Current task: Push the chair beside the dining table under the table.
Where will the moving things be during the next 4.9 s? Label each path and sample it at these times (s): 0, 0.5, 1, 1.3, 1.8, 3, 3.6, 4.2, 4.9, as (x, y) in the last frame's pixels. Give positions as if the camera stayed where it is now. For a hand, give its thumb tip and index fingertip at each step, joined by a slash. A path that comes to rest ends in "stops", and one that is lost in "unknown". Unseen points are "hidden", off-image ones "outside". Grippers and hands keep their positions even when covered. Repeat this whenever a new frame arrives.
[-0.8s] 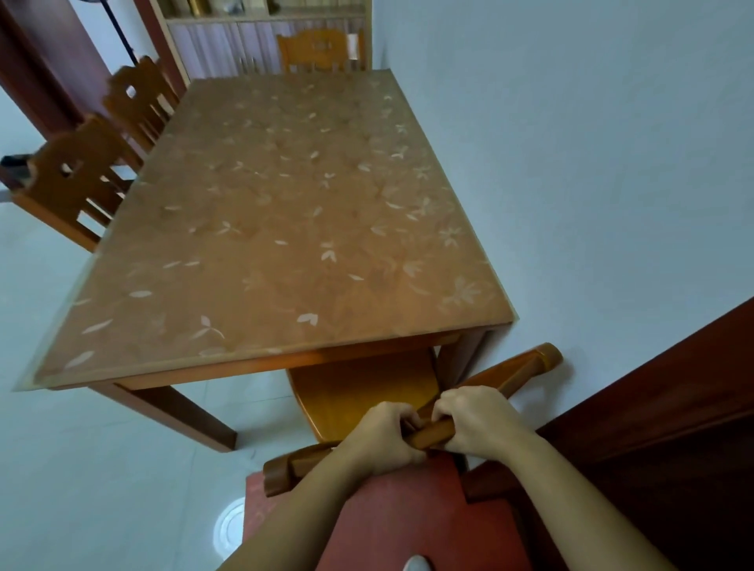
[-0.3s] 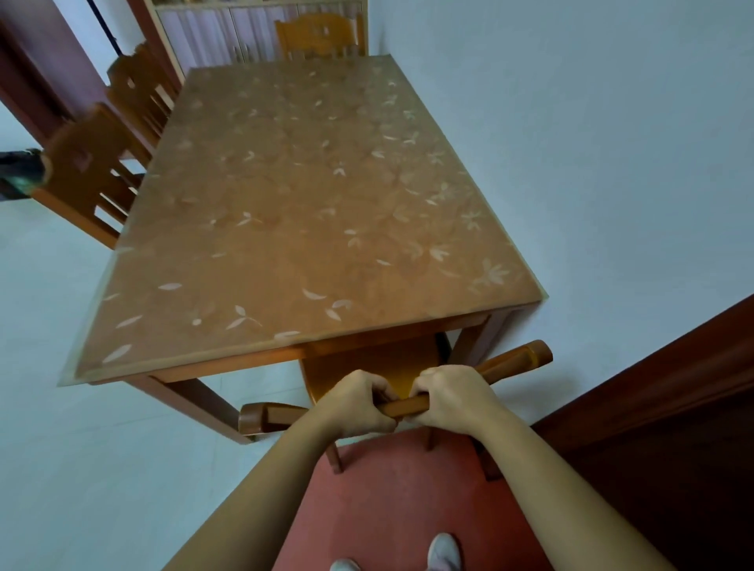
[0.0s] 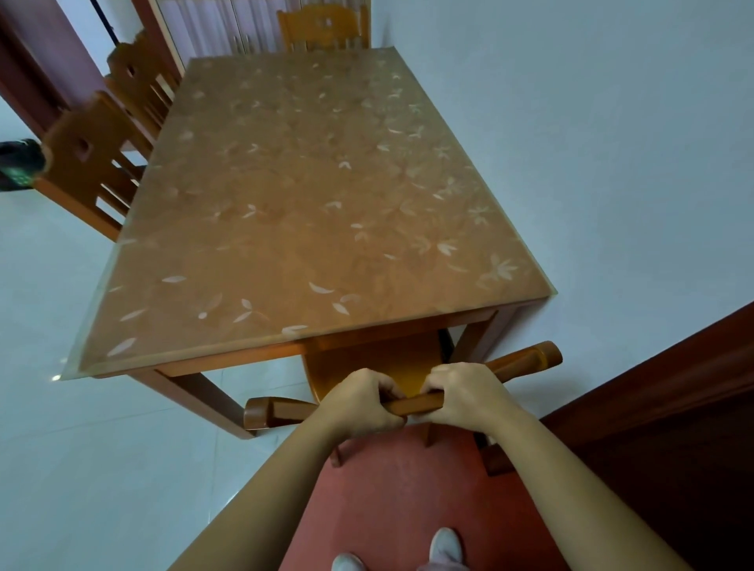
wooden dining chair: (403, 390) (412, 378) (412, 379) (410, 381) (406, 383) (395, 374) (395, 374) (395, 374) hidden
left hand: (406, 420)/(411, 410) (412, 392)/(413, 385) (416, 388)/(421, 380) (410, 392)/(414, 384) (404, 398)/(404, 389) (359, 359)/(351, 344) (59, 416)/(66, 394) outside outside
right hand: (407, 412)/(421, 397) (418, 381)/(432, 376) (423, 376)/(433, 367) (417, 378)/(428, 371) (406, 387)/(420, 379) (405, 350)/(399, 329) (132, 388)/(146, 362) outside outside

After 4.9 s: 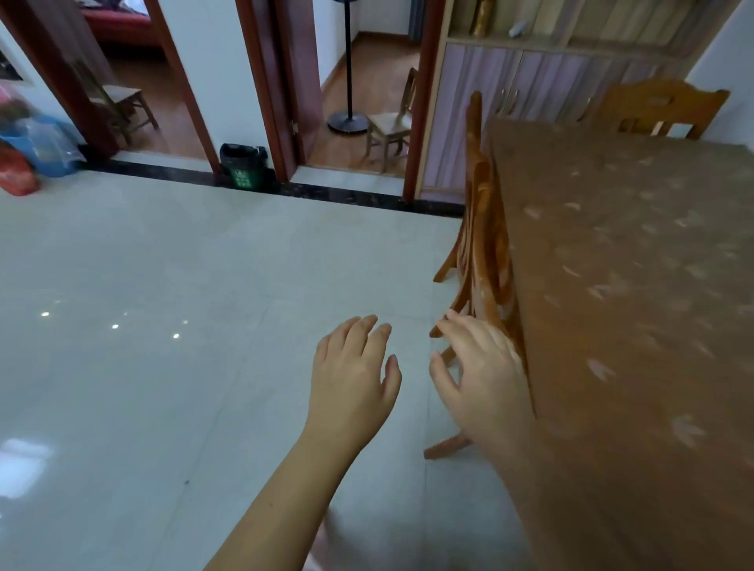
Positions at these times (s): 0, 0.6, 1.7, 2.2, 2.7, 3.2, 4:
left hand: (388, 354)/(383, 333) (344, 156)/(346, 156) (414, 35)/(417, 36) (483, 28)/(488, 30) (552, 31)/(559, 34) (619, 42)/(628, 49) (665, 79)/(673, 93)
right hand: (435, 346)/(439, 323) (366, 161)/(382, 153) (424, 41)/(433, 40) (488, 32)/(498, 36) (557, 38)/(568, 42) (618, 53)/(631, 54) (661, 77)/(676, 83)

